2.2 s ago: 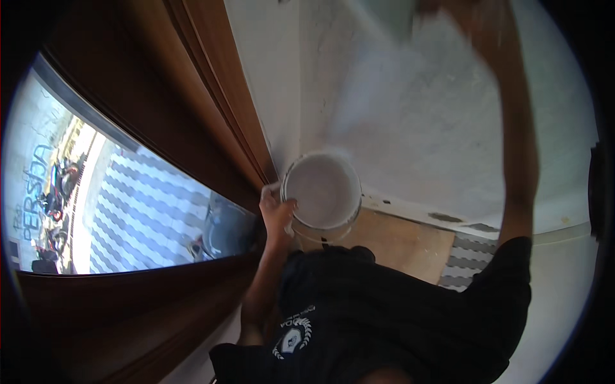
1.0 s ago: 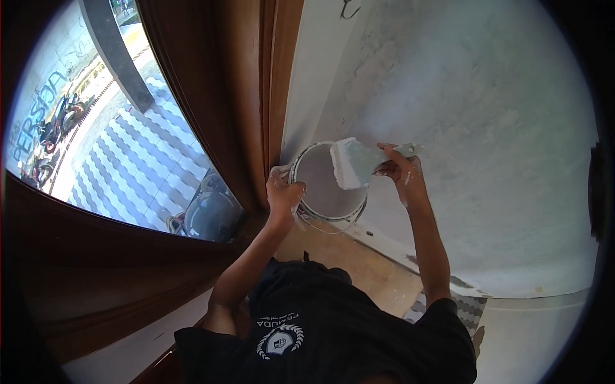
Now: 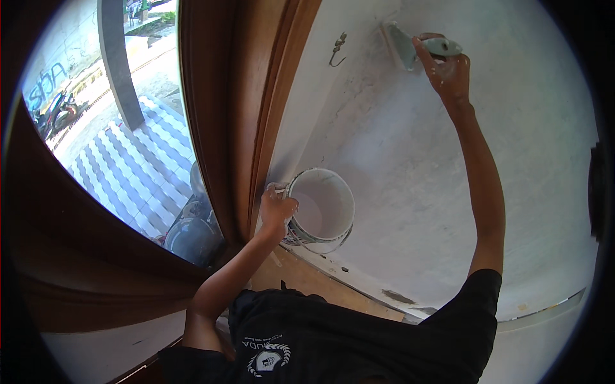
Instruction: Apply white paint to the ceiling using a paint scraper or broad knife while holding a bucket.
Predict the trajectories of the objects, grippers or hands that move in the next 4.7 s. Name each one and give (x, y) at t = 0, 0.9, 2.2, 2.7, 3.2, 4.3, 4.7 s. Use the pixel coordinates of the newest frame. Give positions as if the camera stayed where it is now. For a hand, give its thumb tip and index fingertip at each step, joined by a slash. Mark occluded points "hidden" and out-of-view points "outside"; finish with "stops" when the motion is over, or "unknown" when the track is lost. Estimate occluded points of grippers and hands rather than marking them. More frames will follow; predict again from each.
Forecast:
white paint bucket with blue label: (319, 207) (313, 213) (313, 217) (310, 216) (309, 216) (285, 246) (262, 260)
wide pale green paintbrush: (413, 47) (421, 19) (415, 4) (404, 37) outside (333, 225) (318, 255)
left hand: (293, 201)/(287, 189) (289, 210)/(282, 198) (287, 214)/(281, 203) (287, 214)/(280, 202) (286, 214)/(280, 202) (268, 238)/(262, 228) (250, 255)/(242, 247)
right hand: (419, 41)/(422, 39) (416, 14)/(422, 14) outside (403, 32)/(406, 27) outside (339, 220)/(338, 220) (324, 251)/(322, 252)

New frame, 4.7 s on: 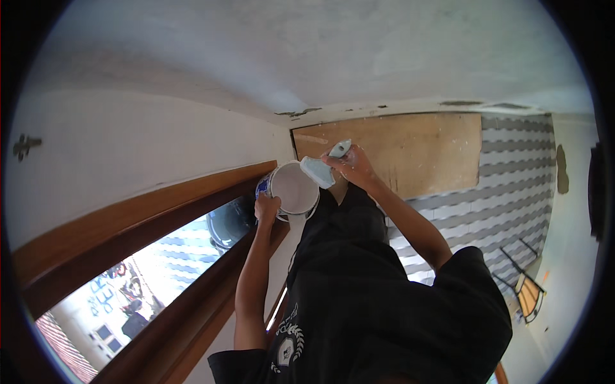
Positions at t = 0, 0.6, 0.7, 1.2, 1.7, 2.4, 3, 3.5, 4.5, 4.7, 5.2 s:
white paint bucket with blue label: (290, 190) (293, 190) (294, 189) (295, 179) (289, 184) (273, 172) (270, 165) (268, 166) (263, 172) (262, 168) (266, 156)
wide pale green paintbrush: (323, 167) (314, 179) (309, 178) (294, 179) (311, 175) (285, 147) (288, 157) (279, 159) (180, 160) (99, 171) hidden
left hand: (275, 199)/(265, 195) (273, 198)/(265, 195) (275, 198)/(267, 196) (282, 194)/(272, 191) (270, 198)/(264, 199) (240, 186)/(235, 186) (238, 177)/(234, 178) (236, 182)/(231, 180) (228, 185)/(228, 179) (228, 181)/(228, 174) (235, 171)/(233, 162)
right hand: (325, 159)/(325, 158) (314, 174)/(314, 175) (310, 175)/(311, 174) (288, 182)/(290, 171) (325, 170)/(322, 164) (310, 123)/(297, 121) (302, 144)/(297, 137) (293, 143)/(287, 137) (159, 140)/(163, 124) (52, 168)/(63, 142) unknown

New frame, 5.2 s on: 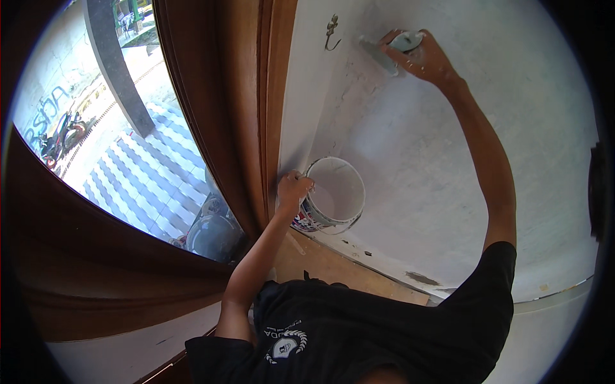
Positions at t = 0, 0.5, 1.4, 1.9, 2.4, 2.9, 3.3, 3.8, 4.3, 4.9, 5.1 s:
wide pale green paintbrush: (389, 51) (379, 66) (376, 50) (384, 31) (384, 6) (383, 14) (352, 82) (388, 15) (365, 50) (361, 60) (376, 53)
left hand: (308, 185)/(304, 182) (311, 189)/(306, 188) (309, 192)/(301, 190) (310, 192)/(301, 192) (312, 193)/(303, 191) (312, 194)/(302, 193) (313, 195)/(304, 192) (313, 195)/(302, 192) (310, 195)/(300, 195) stops
right hand: (385, 51)/(386, 47) (374, 68)/(376, 64) (374, 51)/(373, 49) (381, 32)/(379, 28) (383, 6)/outside (388, 35)/(379, 25) (359, 98)/(352, 90) (384, 15)/(385, 11) (365, 74)/(358, 65) (360, 62)/(361, 59) (374, 53)/(376, 48)

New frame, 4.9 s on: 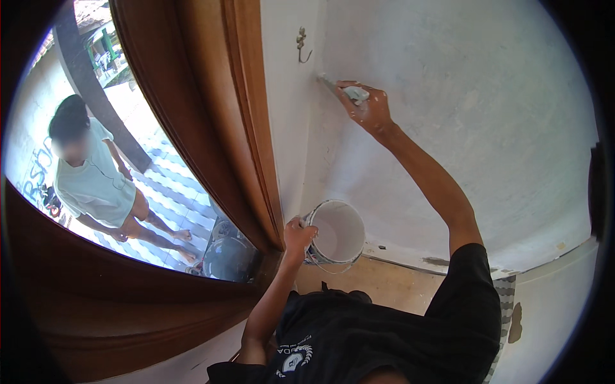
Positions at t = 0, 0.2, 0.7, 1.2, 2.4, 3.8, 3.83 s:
white paint bucket with blue label: (333, 233) (333, 233) (327, 234) (327, 236) (318, 261) (346, 232) (346, 232)
wide pale green paintbrush: (341, 90) (357, 81) (349, 81) (354, 65) (310, 266) (415, 154) (417, 149)
left hand: (313, 229)/(304, 228) (312, 231)/(302, 230) (310, 232)/(300, 231) (309, 233)/(298, 231) (306, 272)/(298, 268) (319, 233)/(313, 233) (319, 233)/(313, 233)
right hand: (340, 93)/(341, 89) (355, 81)/(356, 76) (350, 81)/(352, 78) (354, 66)/(356, 62) (305, 269)/(306, 261) (434, 157)/(428, 150) (433, 152)/(428, 145)

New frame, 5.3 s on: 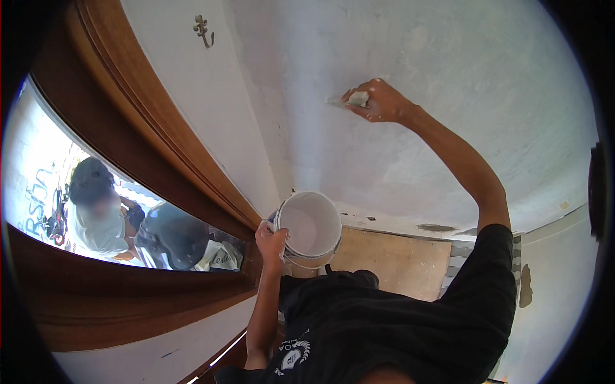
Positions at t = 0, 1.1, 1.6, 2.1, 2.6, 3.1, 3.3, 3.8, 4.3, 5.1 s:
wide pale green paintbrush: (348, 100) (364, 44) (345, 46) (302, 111) (323, 18) (322, 108) (327, 55) (309, 90) (313, 79) (336, 4)
right hand: (351, 106)/(348, 98) (360, 57)/(355, 51) (342, 53)/(343, 46) (306, 115)/(304, 109) (320, 29)/(321, 25) (319, 112)/(314, 105) (327, 62)/(321, 57) (317, 98)/(312, 93) (320, 81)/(315, 75) (327, 16)/(320, 10)

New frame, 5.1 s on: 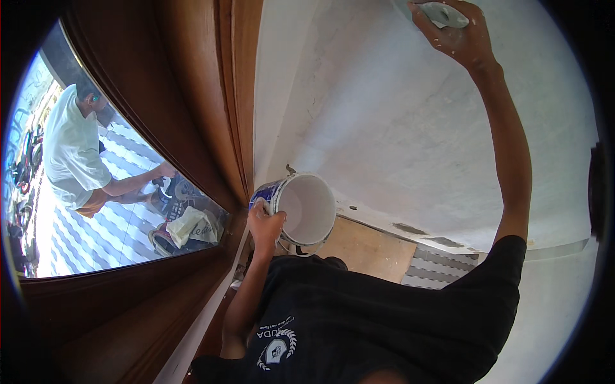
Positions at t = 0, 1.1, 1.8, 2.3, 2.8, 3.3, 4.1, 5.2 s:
wide pale green paintbrush: (428, 13) (357, 70) outside (322, 81) (352, 54) (384, 28) hidden (344, 166)
right hand: (412, 20)/(409, 11) (358, 92)/(352, 85) outside (332, 87)/(324, 75) unknown

